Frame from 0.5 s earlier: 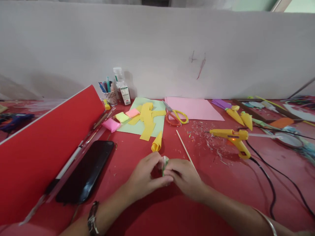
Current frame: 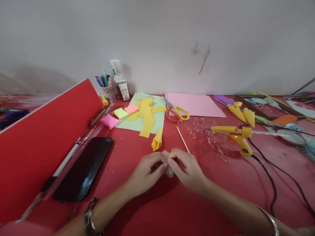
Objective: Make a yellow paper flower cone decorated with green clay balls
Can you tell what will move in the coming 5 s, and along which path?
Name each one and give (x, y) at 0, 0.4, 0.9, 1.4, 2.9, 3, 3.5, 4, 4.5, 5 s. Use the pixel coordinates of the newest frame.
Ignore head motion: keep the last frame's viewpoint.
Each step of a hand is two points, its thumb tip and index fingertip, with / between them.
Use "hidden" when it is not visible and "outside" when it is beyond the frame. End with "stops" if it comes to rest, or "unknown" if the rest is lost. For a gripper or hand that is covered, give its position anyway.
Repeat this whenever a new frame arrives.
clear bag of green clay: (168, 165) (167, 159) (168, 166) (162, 176) (162, 172) (162, 172) (164, 169) (167, 171) (165, 170) (169, 177)
left hand: (168, 163)/(168, 173) (169, 163)/(165, 170) (170, 165)/(158, 171) (165, 157)/(161, 177) (164, 159)/(162, 173) (164, 160)/(162, 173) (169, 175)/(165, 179) (171, 168)/(166, 183) (166, 161)/(161, 182) (164, 174)/(161, 189)
right hand: (167, 159)/(171, 168) (163, 164)/(174, 166) (160, 174)/(168, 171) (159, 170)/(161, 179) (161, 167)/(163, 175) (161, 166)/(164, 175) (161, 167)/(170, 178) (161, 166)/(172, 173) (164, 166)/(172, 179) (166, 169)/(175, 176)

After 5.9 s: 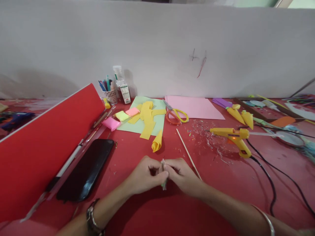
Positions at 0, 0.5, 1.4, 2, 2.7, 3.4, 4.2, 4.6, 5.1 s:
clear bag of green clay: (164, 176) (163, 177) (163, 172) (164, 166) (158, 161) (161, 165) (137, 145) stops
green clay ball: hidden hidden hidden hidden hidden hidden (173, 147) (169, 153) (167, 155)
left hand: (166, 171)/(157, 184) (168, 177)/(163, 189) (165, 162)/(149, 178) (169, 179)/(165, 149) (165, 164)/(162, 155) (166, 168)/(159, 161) (139, 144)/(131, 139) (135, 144)/(133, 130) (138, 143)/(138, 134)
right hand: (160, 164)/(168, 178) (158, 166)/(164, 183) (163, 168)/(174, 172) (171, 158)/(175, 161) (161, 167)/(161, 166) (172, 173)/(172, 177) (169, 151)/(171, 144) (166, 151)/(164, 151) (168, 150)/(165, 149)

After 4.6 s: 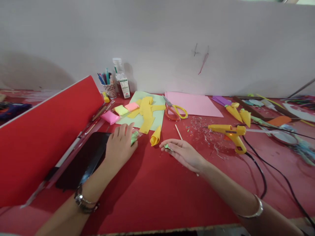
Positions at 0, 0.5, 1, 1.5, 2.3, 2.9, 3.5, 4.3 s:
clear bag of green clay: (135, 137) (136, 136) (129, 140) stops
green clay ball: (167, 147) (166, 149) (164, 150) (162, 152) (166, 173) (172, 197) (173, 166) (175, 142)
left hand: (134, 138)/(132, 124) (137, 137)/(137, 128) (142, 138)/(143, 131) (155, 143)/(155, 147) (174, 188)/(155, 198) (172, 198)/(154, 215) (145, 137)/(137, 153) (147, 137)/(144, 147)
right hand: (165, 145)/(163, 145) (166, 144)/(164, 143) (166, 143)/(167, 147) (162, 154)/(159, 150) (162, 190)/(161, 191) (159, 199)/(167, 202) (176, 138)/(171, 148) (172, 145)/(168, 142)

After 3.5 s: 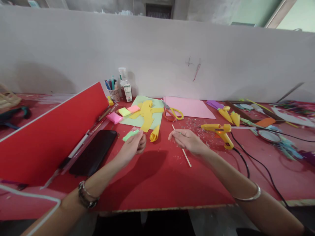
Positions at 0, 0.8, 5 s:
green clay ball: (168, 153) (170, 137) hidden
left hand: (145, 130)/(138, 144) (147, 131)/(144, 140) unknown
right hand: (171, 132)/(167, 141) (168, 139)/(165, 137) outside/(112, 182)

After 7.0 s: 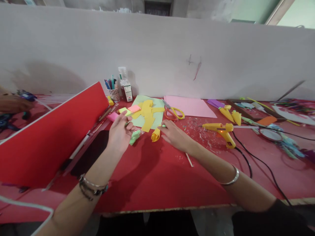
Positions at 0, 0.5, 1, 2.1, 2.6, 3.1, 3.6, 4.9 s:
yellow paper flower cone: (156, 135) (152, 136) (160, 129) (155, 149) (157, 151) (156, 151) (156, 152) (153, 147)
green clay ball: (164, 125) (167, 125) (169, 125) (166, 135) (162, 139) (161, 141) (161, 142) (154, 136)
small green clay piece: (127, 123) (133, 129) hidden hidden hidden hidden hidden hidden
left hand: (126, 118)/(127, 114) (139, 127)/(142, 125) (141, 128)/(146, 128) (166, 155)/(160, 157) (166, 158)/(159, 159) (165, 158)/(158, 158) (165, 158)/(158, 159) (160, 146)/(162, 146)
right hand: (163, 133)/(157, 130) (156, 132)/(152, 131) (164, 134)/(163, 132) (165, 138)/(162, 133) (163, 142)/(160, 136) (163, 142)/(158, 139) stops

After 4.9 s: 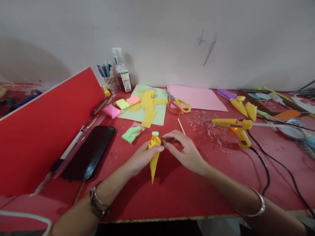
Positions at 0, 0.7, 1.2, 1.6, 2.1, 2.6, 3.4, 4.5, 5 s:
yellow paper flower cone: (155, 153) (152, 147) (152, 145) (154, 147) (155, 148) (156, 147) (159, 147) stops
green clay ball: (156, 134) (154, 131) (152, 130) (155, 132) (156, 133) (158, 134) (162, 136) stops
left hand: (163, 147)/(165, 145) (165, 143)/(164, 138) (165, 142)/(162, 140) (167, 148)/(166, 143) (169, 148)/(166, 145) (170, 148)/(165, 145) (172, 150)/(168, 148) stops
right hand: (166, 144)/(162, 139) (166, 143)/(165, 145) (178, 128)/(177, 128) (177, 130)/(177, 136) (172, 133)/(170, 131) (171, 138)/(170, 137) (166, 145)/(166, 146) (166, 145)/(162, 146) (166, 145)/(165, 147)

